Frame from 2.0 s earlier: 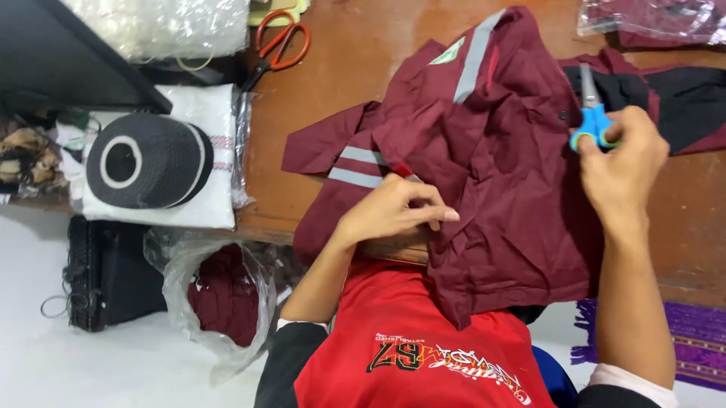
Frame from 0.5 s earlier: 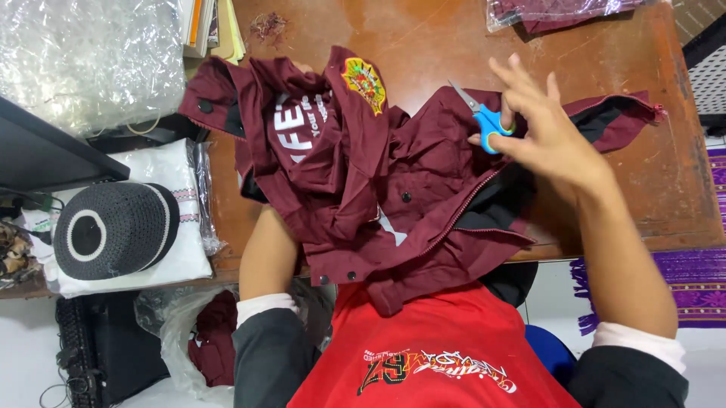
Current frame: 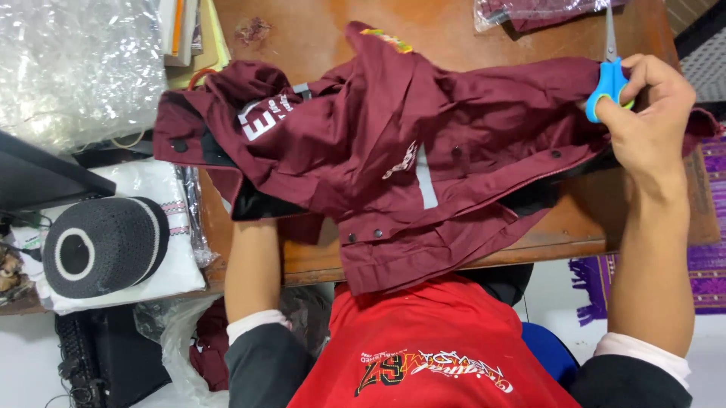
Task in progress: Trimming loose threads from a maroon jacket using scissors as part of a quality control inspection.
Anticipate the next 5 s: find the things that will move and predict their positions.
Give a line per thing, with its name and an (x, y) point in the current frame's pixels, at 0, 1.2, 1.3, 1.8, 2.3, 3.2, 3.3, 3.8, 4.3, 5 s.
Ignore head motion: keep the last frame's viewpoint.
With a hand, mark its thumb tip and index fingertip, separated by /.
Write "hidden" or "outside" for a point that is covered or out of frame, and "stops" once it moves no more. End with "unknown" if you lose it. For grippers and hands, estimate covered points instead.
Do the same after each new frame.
maroon jacket: (397, 153) (431, 182) (429, 187) (425, 191) (424, 189) (409, 199) (406, 197) (398, 199) stops
blue-handled scissors: (610, 77) (588, 114) (582, 120) (533, 104) (546, 163) (456, 167) (457, 167) (413, 142) stops
left hand: (288, 151)/(279, 151) (358, 144)/(347, 135) (368, 160)/(349, 148) (404, 105)/(400, 91) (341, 191)/(352, 183) (346, 170)/(359, 164) (357, 162)/(362, 155) (360, 135)/(356, 125) (287, 57)/(290, 56) (280, 45)/(266, 36)
right hand: (604, 103)/(630, 107) (591, 140)/(613, 136) (589, 146)/(608, 137) (545, 122)/(564, 112) (553, 186)/(576, 174) (465, 186)/(479, 179) (466, 185)/(481, 179) (390, 163)/(421, 169) stops

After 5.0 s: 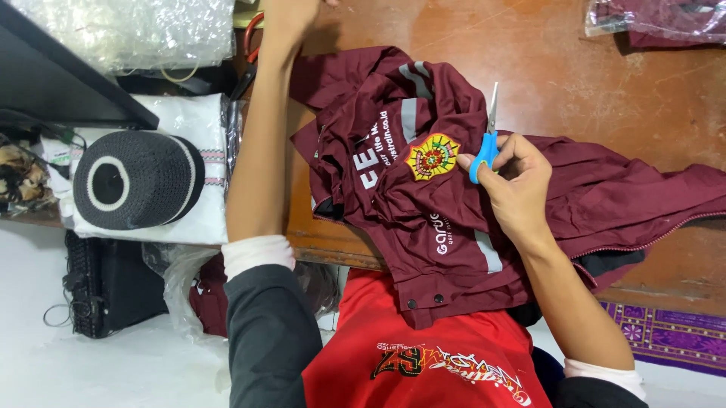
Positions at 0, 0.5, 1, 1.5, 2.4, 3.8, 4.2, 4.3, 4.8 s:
maroon jacket: (454, 195) (462, 197) (470, 200) (479, 202) (479, 200) (469, 200) (466, 198) (468, 200) (482, 195)
blue-handled scissors: (488, 143) (516, 132) (505, 169) (507, 112) (503, 117) (502, 125) (501, 124) (501, 126) (576, 103)
left hand: (372, 0)/outside (454, 109)/(446, 119) (452, 131)/(419, 68) (470, 169)/(479, 116) (468, 130)/(469, 127) outside outside/(352, 18) outside/(355, 22) (469, 150)/(464, 86)
right hand: (460, 158)/(494, 172) (486, 144)/(512, 160) (486, 187)/(515, 198) (483, 133)/(513, 144) (479, 135)/(507, 146) (479, 140)/(508, 156) (478, 141)/(508, 155) (479, 140)/(514, 157) (536, 121)/(567, 139)

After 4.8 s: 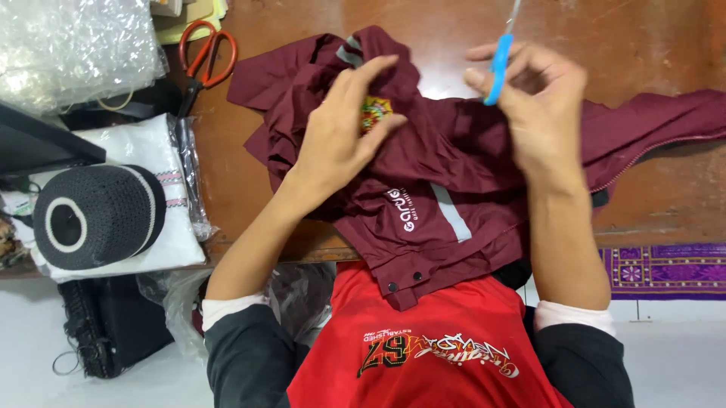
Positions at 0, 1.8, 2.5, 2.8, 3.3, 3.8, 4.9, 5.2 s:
maroon jacket: (425, 164) (446, 149) (465, 150) (465, 149) (458, 151) (461, 151) (470, 157) (467, 157)
blue-handled scissors: (503, 53) (543, 58) stops
right hand: (466, 79)/(498, 91) (495, 97)/(523, 101) (546, 136)/(582, 73) (490, 160)/(495, 137) (485, 167)/(479, 128) (494, 173)/(487, 140) (601, 148)/(605, 155) (598, 148)/(602, 153)

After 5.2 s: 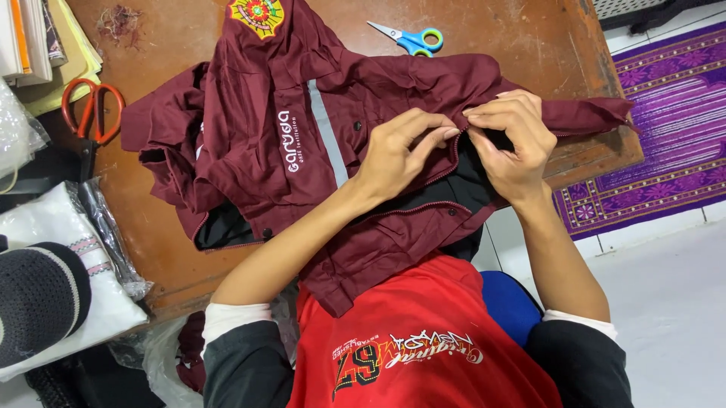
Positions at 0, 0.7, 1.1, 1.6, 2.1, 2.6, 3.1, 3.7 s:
left hand: (450, 128)/(456, 124) (114, 36)/(102, 57) (43, 74)/(7, 81) (396, 152)/(392, 133) (412, 188)/(413, 190) (417, 225)/(414, 203) (481, 114)/(485, 84) (485, 109)/(486, 91)
right hand: (465, 116)/(468, 120) (472, 111)/(475, 116) (475, 110)/(480, 114) (485, 126)/(495, 145) (506, 175)/(498, 160) (511, 198)/(514, 167) (463, 147)/(493, 74) (497, 103)/(493, 96)

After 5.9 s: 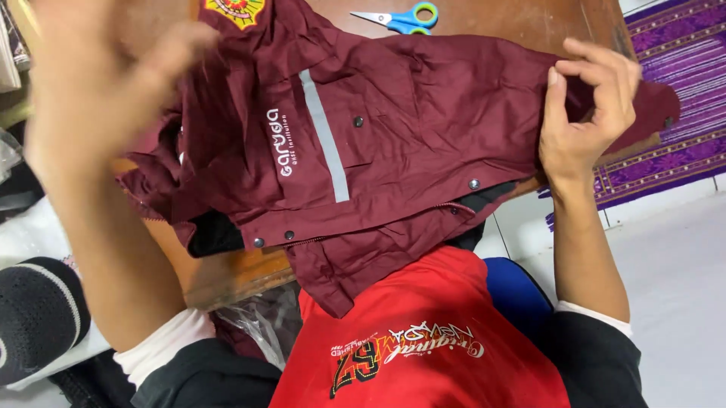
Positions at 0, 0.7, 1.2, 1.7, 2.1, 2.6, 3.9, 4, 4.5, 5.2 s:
maroon jacket: (363, 147) (364, 143) (359, 135) (345, 130) (339, 136) (342, 144) (342, 139) (342, 139) (344, 137) (332, 143)
left hand: (203, 26)/outside (355, 129)/(339, 118) (357, 130)/(352, 125) (347, 117)/(344, 132) (315, 96)/(299, 121) (291, 148)/(293, 176) (323, 128)/(308, 114) (329, 132)/(312, 103) (344, 152)/(330, 126) (340, 174)/(352, 172)
right hand: (560, 64)/(559, 70) (401, 149)/(377, 119) (377, 154)/(365, 128) (372, 155)/(358, 129) (371, 152)/(355, 125) (373, 155)/(352, 129) (353, 99)/(351, 104) (354, 98)/(351, 101) (360, 102)/(360, 95) (354, 148)/(325, 145)

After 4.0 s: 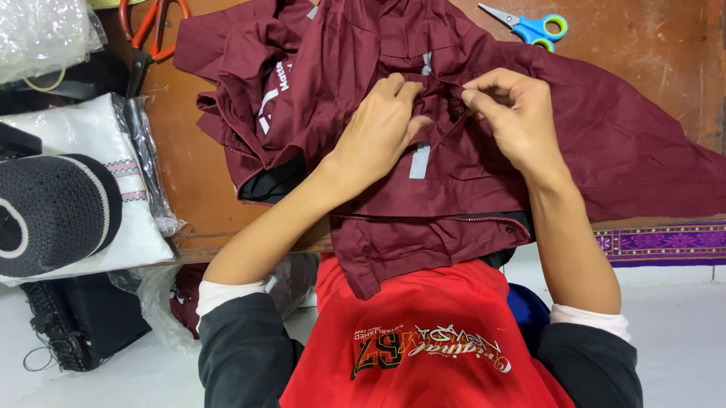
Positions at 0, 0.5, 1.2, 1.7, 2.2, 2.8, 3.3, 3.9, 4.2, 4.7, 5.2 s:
left hand: (426, 119)/(420, 86) (436, 144)/(434, 113) (430, 164)/(441, 166) (435, 164)/(441, 148) (443, 162)/(439, 150) (431, 157)/(424, 143) (433, 152)/(425, 146) (436, 157)/(436, 160) (429, 164)/(435, 148) (443, 166)/(437, 158) (436, 165)/(436, 161)
right hand: (464, 93)/(462, 95) (474, 98)/(475, 92) (461, 142)/(433, 131) (467, 142)/(476, 154) (457, 154)/(453, 143) (451, 144)/(459, 141) (448, 187)/(450, 185) (445, 187)/(451, 188) (447, 186)/(448, 183) (447, 186)/(449, 183) (448, 190)/(453, 188)

